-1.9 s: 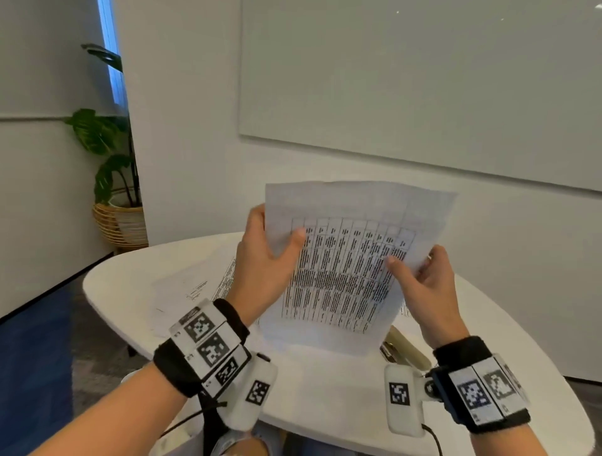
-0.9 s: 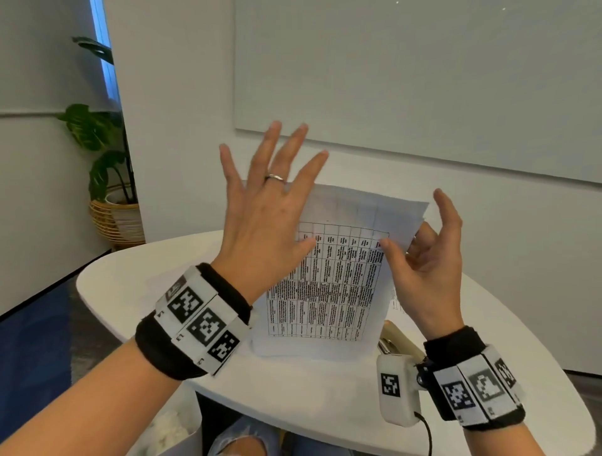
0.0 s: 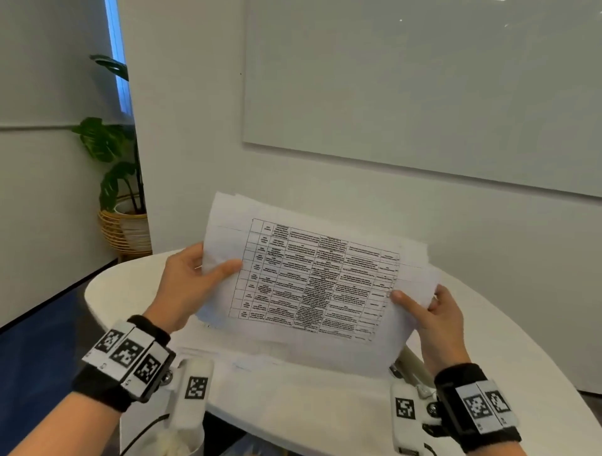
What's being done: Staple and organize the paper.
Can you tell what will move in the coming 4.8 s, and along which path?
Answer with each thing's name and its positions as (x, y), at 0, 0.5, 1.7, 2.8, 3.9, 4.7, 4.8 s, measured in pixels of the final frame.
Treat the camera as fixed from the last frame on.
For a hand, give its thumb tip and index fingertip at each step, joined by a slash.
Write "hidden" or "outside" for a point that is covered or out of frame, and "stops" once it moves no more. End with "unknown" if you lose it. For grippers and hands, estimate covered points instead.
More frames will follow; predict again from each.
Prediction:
set of printed sheets: (315, 282) (301, 315) (311, 305) (296, 332) (334, 397) stops
grey-beige stapler: (410, 367) (410, 367) (410, 367) (402, 367) (431, 287) (421, 295) (419, 294)
left hand: (239, 264)/(235, 243) (244, 297)/(234, 282) (309, 279)/(309, 278) (276, 325)/(270, 323) (308, 384)/(301, 369) (309, 388)/(302, 378) (310, 387)/(302, 379)
right hand: (394, 296)/(411, 276) (358, 324)/(366, 304) (364, 282)/(397, 248) (387, 336)/(397, 343) (429, 264)/(418, 269) (415, 273)/(407, 276) (413, 270)/(404, 274)

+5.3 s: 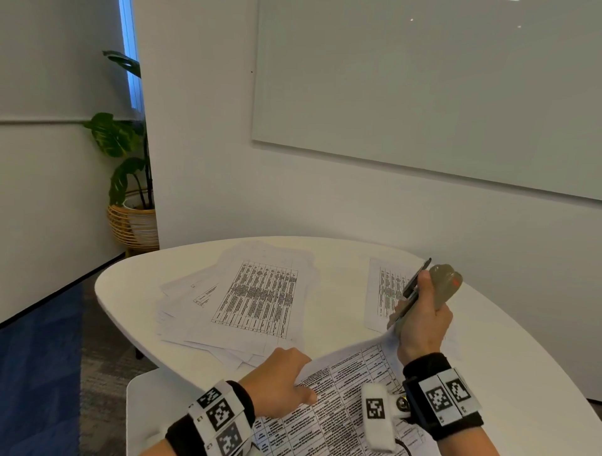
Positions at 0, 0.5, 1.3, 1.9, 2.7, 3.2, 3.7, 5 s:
set of printed sheets: (334, 400) (289, 346) (301, 226) (408, 287) (402, 292) (406, 296) stops
grey-beige stapler: (428, 295) (398, 325) (359, 351) (359, 351) (359, 351) (354, 349) (369, 337) (363, 357)
set of printed sheets: (260, 297) (260, 297) (260, 297) (260, 297) (270, 255) (261, 269) (275, 320) (328, 364)
left hand: (322, 392)/(316, 391) (263, 315)/(265, 314) (271, 228)/(273, 221) (214, 334)/(196, 312) (242, 326)/(202, 305) (253, 349)/(250, 340) (281, 390)/(278, 373) (308, 377)/(291, 338)
right hand: (424, 272)/(410, 288) (389, 324)/(395, 325) (361, 283)/(357, 293) (435, 321)/(434, 319) (412, 314)/(420, 308) (346, 334)/(343, 330) (368, 332)/(371, 330) (358, 350)/(360, 337)

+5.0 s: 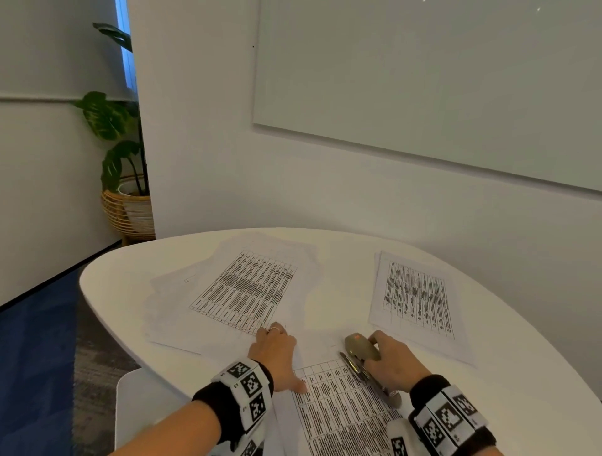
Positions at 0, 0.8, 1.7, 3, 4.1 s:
grey-beige stapler: (369, 363) (376, 361) (364, 352) (361, 355) (341, 362)
set of printed sheets: (340, 409) (373, 429) (370, 425) (359, 434) (350, 448)
left hand: (309, 386)/(291, 341) (351, 424)/(345, 371) (349, 426)/(351, 379) (329, 415)/(315, 363) (327, 420)/(316, 364)
right hand: (364, 357)/(366, 343) (375, 360)/(370, 338) (364, 350)/(364, 337) (350, 354)/(357, 339) (338, 364)/(344, 350)

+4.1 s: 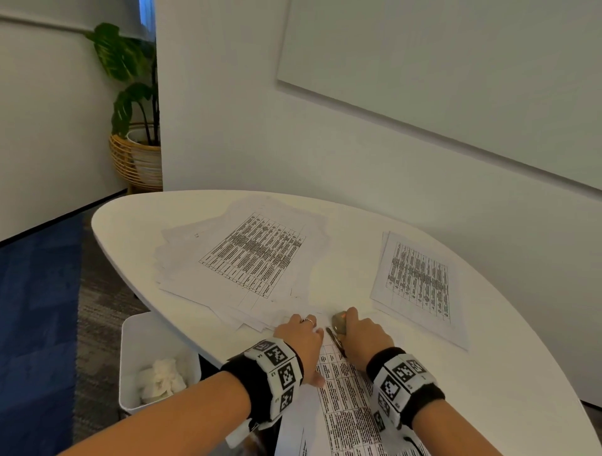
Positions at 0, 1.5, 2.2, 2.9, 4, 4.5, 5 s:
grey-beige stapler: (340, 329) (330, 313) (324, 307) (331, 311) (355, 311) (345, 325) (376, 332)
set of printed sheets: (344, 404) (343, 403) (344, 405) (333, 379) (354, 402) stops
left hand: (324, 378)/(318, 328) (320, 377)/(317, 327) (320, 380)/(317, 327) (317, 377)/(317, 323) (355, 323)/(329, 294) (305, 323)/(309, 317) (107, 292)/(118, 287)
right hand: (340, 330)/(346, 318) (329, 313)/(340, 304) (330, 304)/(334, 296) (326, 308)/(338, 301) (353, 317)/(355, 294) (351, 339)/(342, 310) (377, 335)/(379, 323)

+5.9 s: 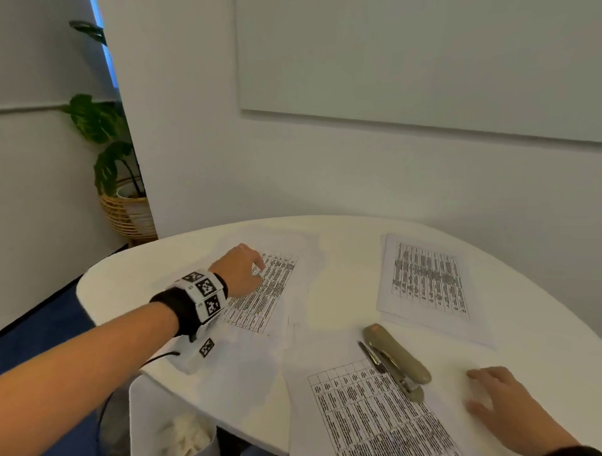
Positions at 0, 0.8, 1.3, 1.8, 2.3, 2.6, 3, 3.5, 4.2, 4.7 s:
left hand: (261, 275)/(263, 266) (299, 255)/(291, 259) (292, 248)/(291, 248) (290, 264)/(295, 266) (283, 319)/(280, 301) (295, 295)/(274, 298) (308, 281)/(290, 274) (303, 284)/(298, 280) (296, 301)/(298, 302) (288, 291)/(285, 297)
right hand: (469, 411)/(469, 386) (462, 397)/(461, 361) (461, 399)/(461, 360) (460, 396)/(465, 368) (474, 435)/(474, 390) (472, 431)/(473, 387) (472, 434)/(476, 394) stops

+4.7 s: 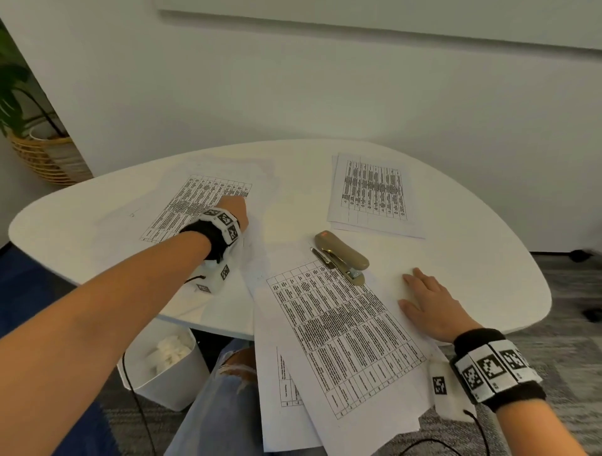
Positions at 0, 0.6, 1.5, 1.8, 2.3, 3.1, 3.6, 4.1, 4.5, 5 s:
grey-beige stapler: (340, 256) (340, 256) (333, 254) (378, 253) (394, 262) (394, 262) (394, 262) (394, 262) (392, 253) (392, 246)
set of printed sheets: (342, 332) (342, 332) (342, 332) (342, 332) (337, 331) (337, 194) (309, 226) (315, 215) (314, 204) (291, 253)
left hand: (241, 213)/(239, 219) (79, 305)/(68, 314) (260, 328)/(252, 345) (262, 330)/(252, 340) (289, 329)/(257, 297) (252, 198)/(247, 153) (222, 255)/(216, 198) (264, 180)/(238, 138) (263, 186)/(253, 175) (257, 229)/(252, 218)
right hand: (400, 300)/(403, 274) (400, 300)/(404, 275) (341, 267)/(324, 245) (393, 255)/(386, 252) (347, 311)/(358, 278) (375, 219)/(373, 196) (350, 251)/(342, 224) (347, 192)/(349, 165) (330, 210)/(338, 181) (381, 264)/(397, 240)

